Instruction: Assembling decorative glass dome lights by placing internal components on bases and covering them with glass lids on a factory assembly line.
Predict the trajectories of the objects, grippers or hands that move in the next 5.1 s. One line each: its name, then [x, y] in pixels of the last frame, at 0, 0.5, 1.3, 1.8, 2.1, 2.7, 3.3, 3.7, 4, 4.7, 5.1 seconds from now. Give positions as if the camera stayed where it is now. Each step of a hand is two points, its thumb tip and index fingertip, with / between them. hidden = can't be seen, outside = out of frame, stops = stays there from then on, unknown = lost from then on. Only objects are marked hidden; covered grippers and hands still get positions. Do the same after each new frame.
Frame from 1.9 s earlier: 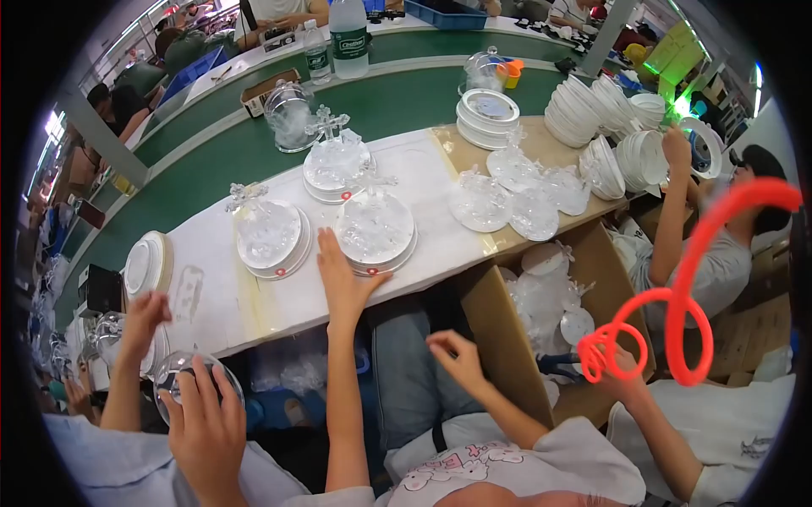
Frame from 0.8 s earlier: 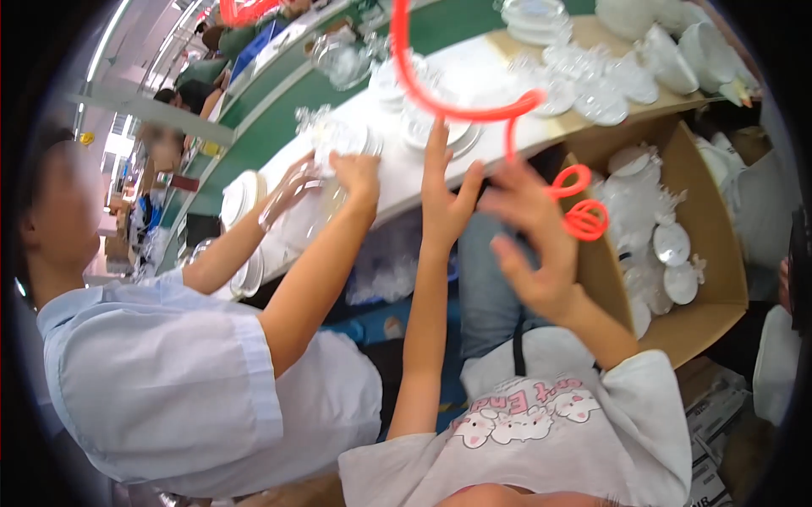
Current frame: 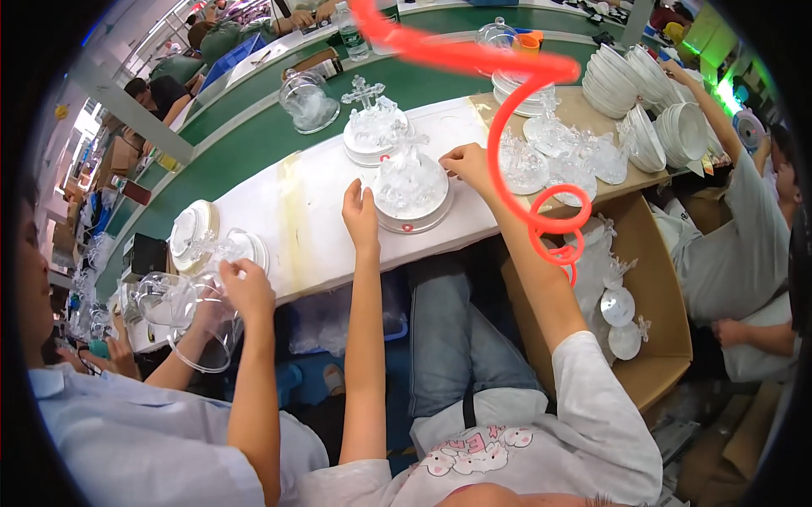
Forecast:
white lamp base with crystal cross figurine: [411, 190] [411, 190] [411, 190] [412, 187] [406, 190] [413, 189] [413, 193] [412, 195] [412, 195] [333, 216] [345, 207]
left hand: [367, 188]/[357, 178] [372, 189]/[364, 179] [375, 189]/[367, 180] [373, 196]/[371, 186] [371, 198]/[370, 189] [376, 201]/[373, 191] [378, 199]/[375, 192] [375, 186]/[374, 188] [373, 196]/[369, 192] [294, 249]/[280, 240] [382, 293]/[368, 276]
right hand: [444, 161]/[446, 162] [444, 167]/[444, 167] [443, 162]/[441, 159] [453, 174]/[448, 163] [446, 199]/[439, 163] [438, 219]/[440, 157] [437, 220]/[440, 157] [448, 186]/[443, 160] [442, 216]/[448, 170] [373, 264]/[364, 216] [587, 287]/[572, 275]

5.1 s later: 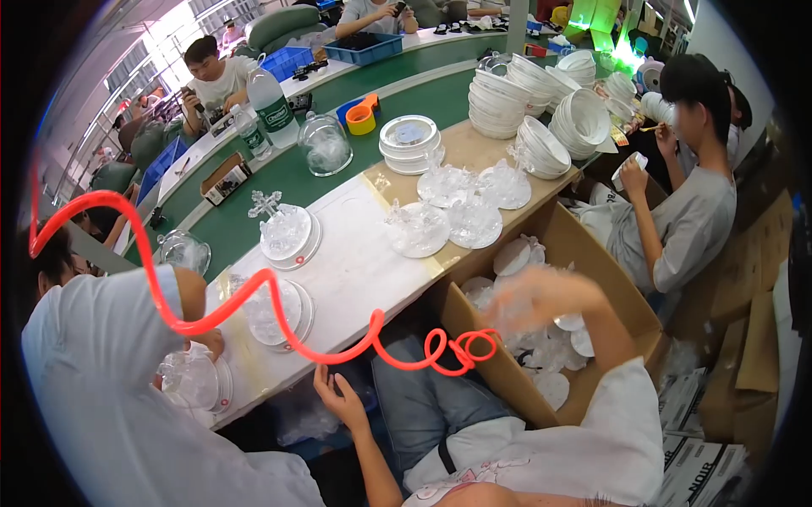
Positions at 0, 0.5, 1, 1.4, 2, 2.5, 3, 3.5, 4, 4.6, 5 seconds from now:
round white lamp base with circuit board: [409, 136] [420, 135] [412, 129] [413, 135] [412, 135] [417, 128] [424, 127] [322, 117] [320, 287] [341, 293] [340, 294]
left hand: [336, 376]/[320, 364] [361, 390]/[344, 377] [349, 378]/[334, 367] [356, 386]/[345, 375] [356, 382]/[347, 373] [356, 381]/[349, 372] [357, 381]/[350, 372] [320, 333]/[310, 316] [285, 326]/[306, 281] [308, 323]/[340, 282] [307, 330]/[341, 277]
right hand: [500, 330]/[484, 322] [403, 149]/[404, 135] [400, 151]/[395, 137] [392, 152]/[392, 131] [386, 152]/[390, 129] [389, 145]/[394, 123] [402, 128]/[402, 120] [342, 140]/[344, 108] [336, 332]/[323, 304] [344, 313]/[343, 300] [341, 322]/[343, 310]

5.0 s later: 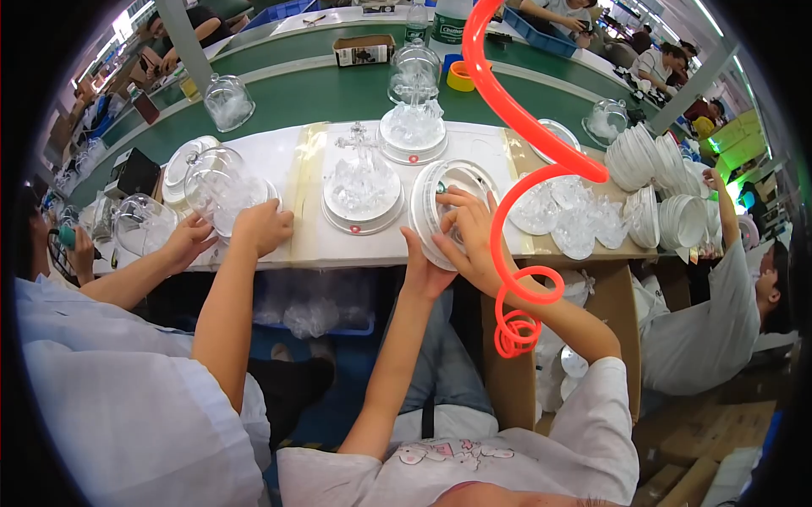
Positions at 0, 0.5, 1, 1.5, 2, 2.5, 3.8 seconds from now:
left hand: [397, 224]/[452, 199] [410, 225]/[449, 199] [409, 223]/[445, 202] [414, 206]/[471, 194] [412, 210]/[462, 200] [410, 202]/[434, 194] [420, 218]/[412, 191]
right hand: [439, 238]/[450, 229] [442, 235]/[453, 229] [444, 231]/[458, 227] [457, 217]/[470, 213] [446, 226]/[459, 219] [479, 200]/[482, 182] [479, 215]/[484, 188]

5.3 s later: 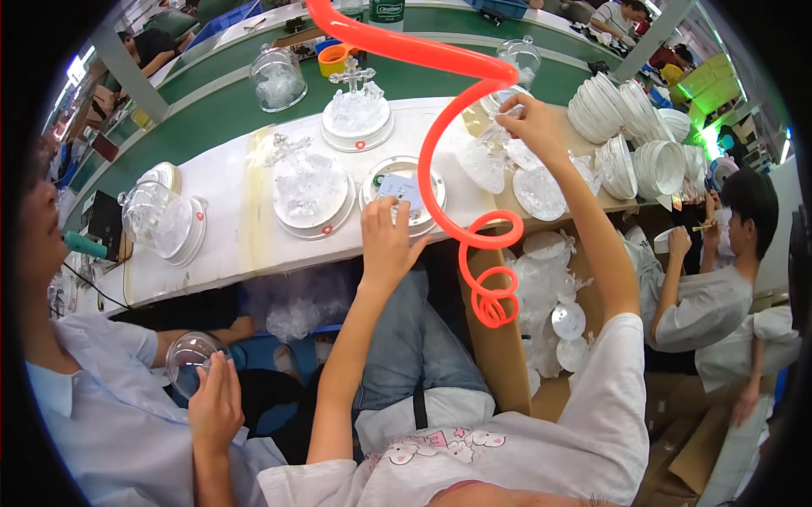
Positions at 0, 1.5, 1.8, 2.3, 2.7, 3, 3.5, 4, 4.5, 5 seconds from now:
crystal cross figurine on white disc: [483, 161] [478, 155] [478, 155] [478, 155] [478, 155] [477, 154] [415, 137] [391, 168] [397, 172] [396, 182]
left hand: [424, 235]/[408, 202] [367, 244]/[352, 227] [361, 216]/[342, 202] [356, 193]/[350, 176] [349, 193]/[339, 176] [339, 203]/[319, 180] [380, 155]/[384, 144] [362, 179]/[373, 165] [353, 200]/[348, 179] [396, 231]/[351, 184]
right hand: [498, 118]/[504, 113] [415, 176]/[415, 166] [418, 185]/[425, 175] [425, 187]/[440, 174] [477, 121]/[457, 116] [485, 128]/[476, 130] [449, 92]/[453, 77] [412, 146]/[420, 99] [414, 133]/[413, 131] [403, 147]/[403, 144]

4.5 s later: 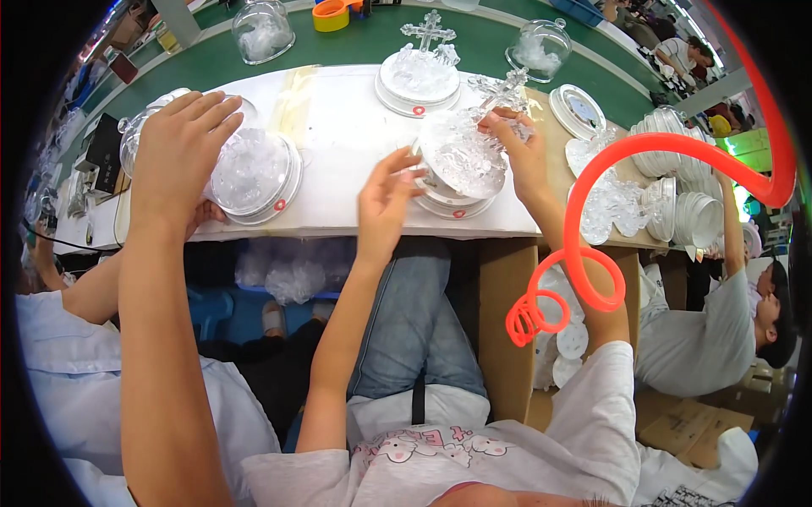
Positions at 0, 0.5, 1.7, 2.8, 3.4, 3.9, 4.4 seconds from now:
left hand: [411, 172]/[407, 146] [440, 214]/[403, 151] [441, 210]/[410, 153] [440, 208]/[412, 153] [438, 209]/[414, 153] [433, 208]/[409, 153] [440, 213]/[411, 144]
right hand: [493, 116]/[489, 112] [473, 126]/[472, 122] [465, 134]/[469, 128] [461, 148]/[470, 129] [464, 160]/[479, 127] [469, 189]/[483, 139] [476, 204]/[492, 144]

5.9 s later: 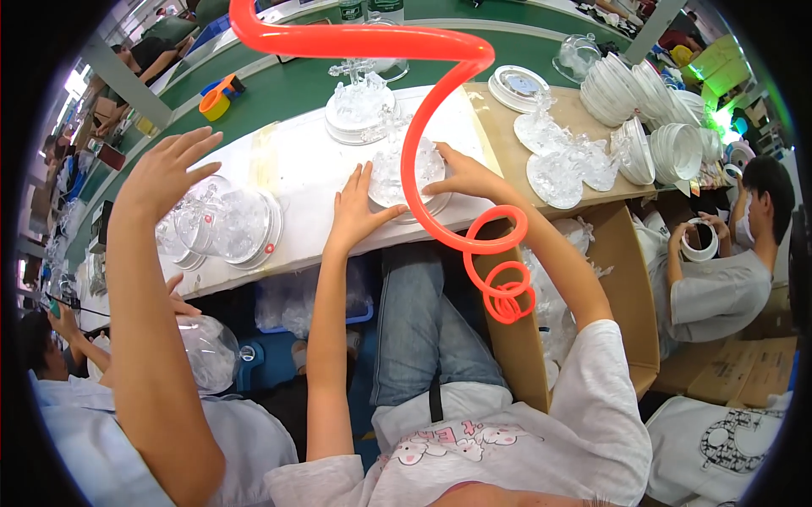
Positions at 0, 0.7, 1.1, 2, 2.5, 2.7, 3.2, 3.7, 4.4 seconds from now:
round white lamp base with circuit board: [409, 193] [406, 192] [379, 192] [345, 179] stops
crystal cross figurine on white disc: [406, 171] [405, 172] [375, 176] [332, 165] stops
round white lamp base with circuit board: [519, 89] [519, 89] [519, 89] [519, 89] [519, 89] [519, 89] [504, 89] [497, 89] [473, 91]
white plastic ring: hidden hidden hidden [540, 85] [512, 76] [515, 80] [502, 84] [495, 84] [472, 87]
left hand: [406, 211]/[366, 162] [397, 210]/[360, 165] [371, 228]/[327, 177] [216, 228]/[213, 210] [222, 245]/[235, 212] [221, 239]/[239, 206] [230, 219]/[240, 194] [233, 220]/[241, 191] [233, 215]/[243, 187]
right hand: [426, 194]/[434, 144] [438, 178]/[442, 147] [408, 193]/[415, 159] [464, 95]/[466, 78] [486, 87]/[488, 84] [488, 85]/[490, 81] [476, 99]/[479, 89] [466, 82]/[481, 68] [485, 80]/[492, 80]

